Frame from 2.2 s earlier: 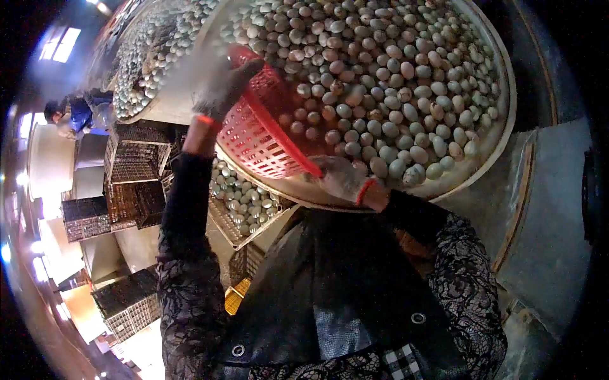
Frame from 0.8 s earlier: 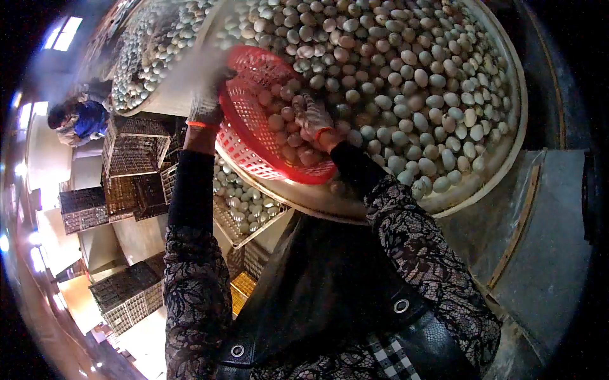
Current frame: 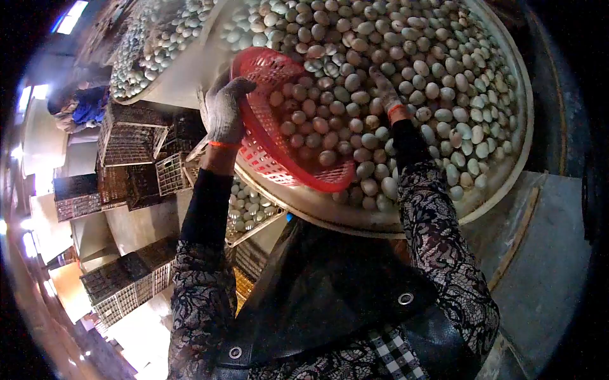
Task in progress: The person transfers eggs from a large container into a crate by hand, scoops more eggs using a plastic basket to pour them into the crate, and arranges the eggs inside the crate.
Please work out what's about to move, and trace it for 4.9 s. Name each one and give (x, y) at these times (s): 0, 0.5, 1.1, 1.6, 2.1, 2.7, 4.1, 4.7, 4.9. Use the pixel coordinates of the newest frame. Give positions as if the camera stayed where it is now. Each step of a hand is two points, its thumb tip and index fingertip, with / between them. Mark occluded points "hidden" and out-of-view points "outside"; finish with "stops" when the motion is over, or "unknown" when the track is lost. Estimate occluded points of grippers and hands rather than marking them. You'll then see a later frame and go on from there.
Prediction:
left hand: (246, 84)/(249, 72) (239, 85)/(247, 82) (242, 88)/(244, 69) (241, 102)/(241, 73) (235, 102)/(239, 77) (237, 108)/(235, 83) (235, 117)/(227, 89) (222, 124)/(220, 99) (217, 120)/(213, 98)
right hand: (373, 84)/(367, 68) (328, 85)/(323, 81) (310, 123)/(311, 100) (354, 89)/(353, 79) (339, 86)/(333, 75) (312, 88)/(314, 75) (359, 90)/(356, 87) (362, 87)/(355, 85) (371, 83)/(358, 80)

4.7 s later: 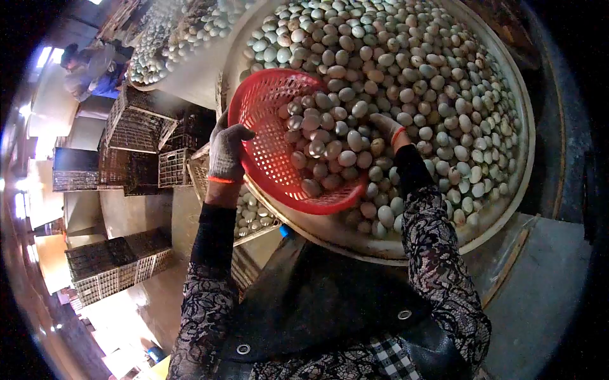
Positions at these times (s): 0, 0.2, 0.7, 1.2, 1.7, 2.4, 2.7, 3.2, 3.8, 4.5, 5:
red plastic basket: (295, 141) (294, 140) (294, 139) (293, 136) (293, 133) (293, 131) (293, 132) (285, 135) (192, 181) (198, 207) (216, 201)
batch of pale eggs: (328, 138) (329, 138) (330, 135) (332, 132) (331, 129) (333, 126) (332, 126) (330, 127) (223, 161) (213, 198) (232, 197)
left hand: (243, 131)/(244, 107) (241, 127)/(239, 104) (242, 132)/(239, 105) (235, 139)/(234, 110) (235, 138)/(232, 111) (233, 139)/(231, 110) (233, 138)/(231, 109) (207, 136)/(214, 108) (123, 200)/(124, 195) (152, 217)/(150, 201) (176, 208)/(174, 188)
right hand: (373, 118)/(366, 114) (381, 115)/(370, 109) (377, 105)/(371, 102) (375, 95)/(371, 95) (370, 101)/(363, 89) (383, 97)/(370, 82) (380, 105)/(367, 87) (370, 98)/(363, 87) (268, 97)/(249, 76) (241, 165)/(242, 161) (262, 174)/(266, 168)

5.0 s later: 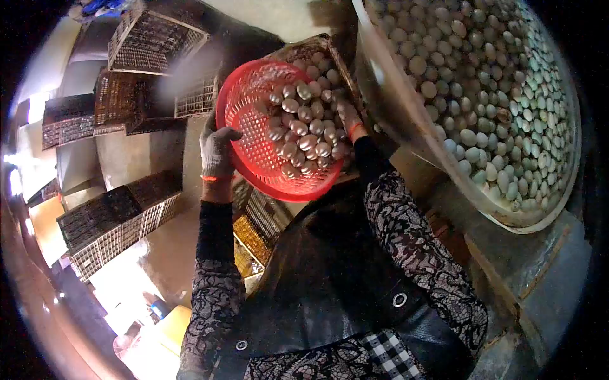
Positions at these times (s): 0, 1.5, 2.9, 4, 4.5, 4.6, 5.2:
red plastic basket: (280, 130) (281, 123) (270, 126) (264, 122) (266, 130) stops
batch of pale eggs: (304, 126) (309, 123) (295, 123) (287, 113) (295, 119) (301, 118) (314, 112)
left hand: (234, 134)/(229, 102) (239, 87)/(240, 74) (249, 59)/(250, 62) (227, 57)/(228, 56) (247, 59)/(249, 61) (248, 57)/(248, 60) (262, 48)/(260, 46)
right hand: (332, 104)/(334, 98) (330, 157)/(329, 158) (315, 167)/(317, 168) (320, 156)/(322, 157) (319, 167)/(322, 169) (320, 170)/(323, 171) (315, 172)/(316, 170)

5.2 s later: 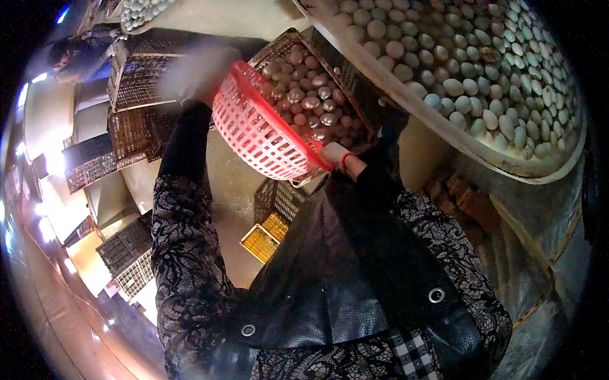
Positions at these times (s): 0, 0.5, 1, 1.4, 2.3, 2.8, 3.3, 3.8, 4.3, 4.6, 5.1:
red plastic basket: (266, 126) (279, 117) (293, 111) (292, 116) (205, 162) outside (479, 23) (480, 21) (473, 27) (469, 26) (477, 26)
left hand: (235, 60)/(233, 58) (248, 43)/(252, 39) (257, 46)/(257, 45) (244, 50)/(246, 55) (139, 179)/(144, 157) (311, 95)/(305, 83) (327, 113)/(317, 94) (355, 128)/(352, 116) (320, 138)/(317, 122) (315, 157)/(310, 142) (304, 115)/(299, 99)
right hand: (325, 158)/(326, 157) (333, 167)/(334, 165) (348, 166)/(348, 164) (350, 165)/(350, 163) (311, 121)/(308, 108) (505, 60)/(504, 54) (523, 93)/(520, 86) (523, 87)/(521, 79) (518, 93)/(512, 89) (517, 93)/(510, 87) (524, 104)/(522, 96)

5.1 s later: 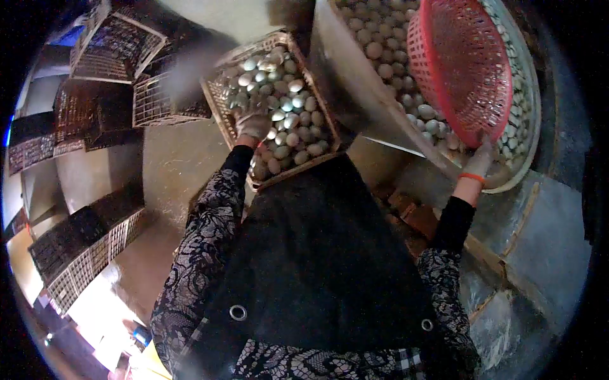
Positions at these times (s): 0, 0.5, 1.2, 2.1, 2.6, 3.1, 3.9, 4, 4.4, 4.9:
red plastic basket: (461, 68) (426, 38) (433, 57) (436, 67) (438, 66) (441, 65) (464, 66) (481, 68) (483, 64) (472, 67)
batch of pale eggs: hidden hidden hidden hidden hidden (401, 65) (424, 69) (489, 72) (398, 71) (408, 68)
left hand: (273, 119)/(271, 101) (288, 20)/outside outside outside unknown
right hand: (487, 131)/(484, 125) (466, 125)/(463, 112) (460, 116)/(453, 108) (447, 117)/(440, 120) (482, 98)/(481, 87) (433, 62)/(432, 50) (437, 66)/(431, 58) (452, 62)/(447, 55) (438, 52)/(438, 44) (433, 47)/(430, 41)

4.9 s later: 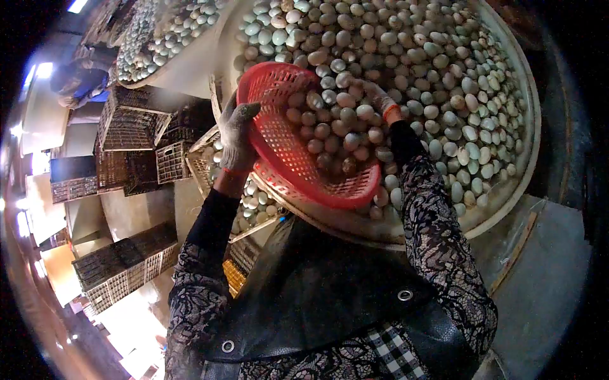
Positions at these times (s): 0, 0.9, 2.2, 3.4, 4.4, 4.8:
red plastic basket: (304, 140) (299, 143) (295, 142) (287, 140) (183, 218) (197, 211)
batch of pale eggs: (330, 125) (326, 131) (325, 135) (320, 115) (190, 202) (208, 200)
left hand: (254, 106)/(253, 82) (245, 110)/(249, 92) (245, 104)/(253, 104) (194, 126)/(205, 100) (138, 222)/(139, 200) (156, 212)/(160, 192)
right hand: (352, 92)/(353, 84) (365, 106)/(363, 94) (375, 162)/(389, 156) (391, 159)/(393, 152) (241, 218)/(243, 210) (247, 218)/(251, 211)

